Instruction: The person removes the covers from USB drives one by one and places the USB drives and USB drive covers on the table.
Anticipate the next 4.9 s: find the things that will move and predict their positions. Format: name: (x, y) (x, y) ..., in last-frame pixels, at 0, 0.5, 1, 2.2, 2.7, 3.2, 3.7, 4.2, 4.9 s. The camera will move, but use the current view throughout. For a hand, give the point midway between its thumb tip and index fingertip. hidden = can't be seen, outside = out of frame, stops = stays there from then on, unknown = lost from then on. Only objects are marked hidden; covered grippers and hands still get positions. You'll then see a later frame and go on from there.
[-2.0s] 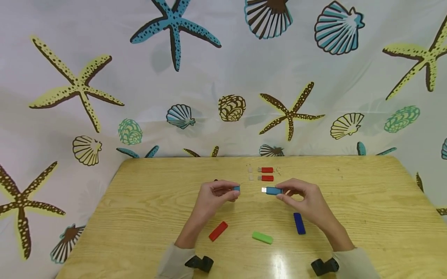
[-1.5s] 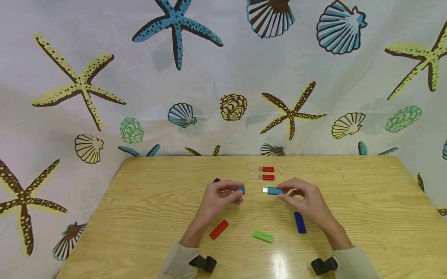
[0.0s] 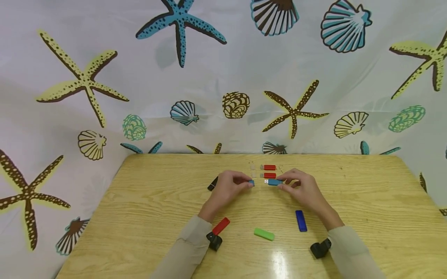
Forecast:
left hand: (239, 179) (240, 178) (240, 178) (241, 178) (241, 178) (241, 182) (242, 187) (245, 191) (254, 198)
right hand: (260, 178) (259, 178) (258, 178) (258, 179) (259, 177) (262, 177) (264, 182) (269, 192) (279, 208)

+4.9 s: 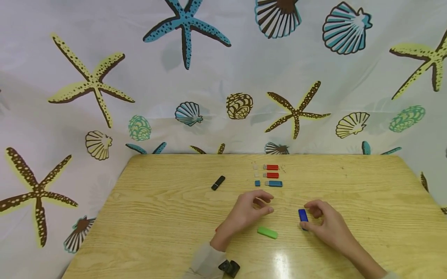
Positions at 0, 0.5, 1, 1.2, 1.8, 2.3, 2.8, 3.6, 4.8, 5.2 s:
dark blue USB drive: (305, 221) (307, 221) (307, 224) (307, 225) (311, 222) (306, 221) (301, 216) (288, 201) (272, 194) (271, 195)
dark blue USB cap: (302, 212) (301, 212) (298, 218) (298, 220) (300, 215) (295, 214) (291, 210) (277, 199) (261, 192) (261, 194)
left hand: (257, 197) (264, 202) (272, 205) (275, 206) (283, 208) (279, 208) (275, 204) (263, 194) (248, 187) (249, 188)
right hand: (282, 207) (286, 214) (288, 219) (289, 219) (292, 216) (287, 215) (284, 209) (274, 197) (259, 189) (259, 190)

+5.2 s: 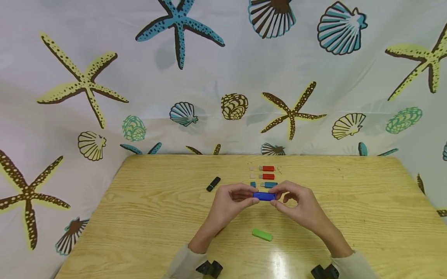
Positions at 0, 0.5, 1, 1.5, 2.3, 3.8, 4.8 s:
dark blue USB drive: (266, 197) (266, 197) (266, 198) (278, 192) (276, 189) (273, 190) (271, 192)
dark blue USB cap: (256, 195) (255, 196) (255, 196) (245, 191) (248, 191) (252, 191) (253, 193)
left hand: (243, 190) (243, 191) (242, 191) (232, 186) (234, 186) (238, 186) (240, 187)
right hand: (254, 192) (254, 193) (255, 193) (266, 188) (264, 186) (260, 185) (259, 187)

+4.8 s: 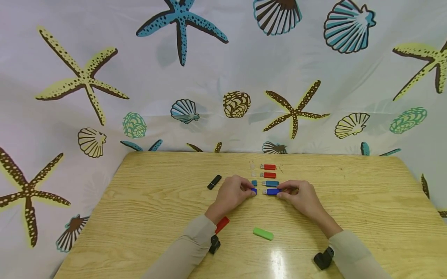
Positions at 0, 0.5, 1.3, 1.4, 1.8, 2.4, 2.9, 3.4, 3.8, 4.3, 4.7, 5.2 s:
left hand: (241, 186) (241, 186) (239, 184) (239, 184) (237, 184) (234, 191) (232, 194) (235, 199) (238, 206) (242, 215) (243, 218) (243, 219)
right hand: (260, 186) (260, 187) (262, 184) (263, 184) (267, 184) (268, 191) (265, 199) (255, 209) (250, 218) (249, 225) stops

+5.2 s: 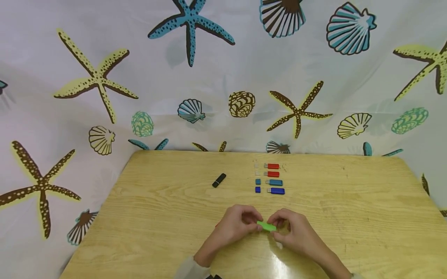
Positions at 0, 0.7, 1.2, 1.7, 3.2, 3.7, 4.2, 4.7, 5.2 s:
green USB drive: (269, 227) (268, 215) (268, 212) (269, 211) (269, 210) (270, 209) (281, 201) (281, 200) (284, 197)
green USB cap: (260, 223) (258, 212) (257, 209) (258, 209) (258, 208) (257, 208) (247, 199) (251, 201) (252, 199)
left hand: (247, 216) (246, 205) (245, 203) (246, 202) (245, 200) (243, 199) (235, 193) (238, 194) (240, 192)
right hand: (254, 220) (253, 208) (253, 205) (255, 204) (255, 204) (258, 202) (268, 195) (268, 195) (269, 192)

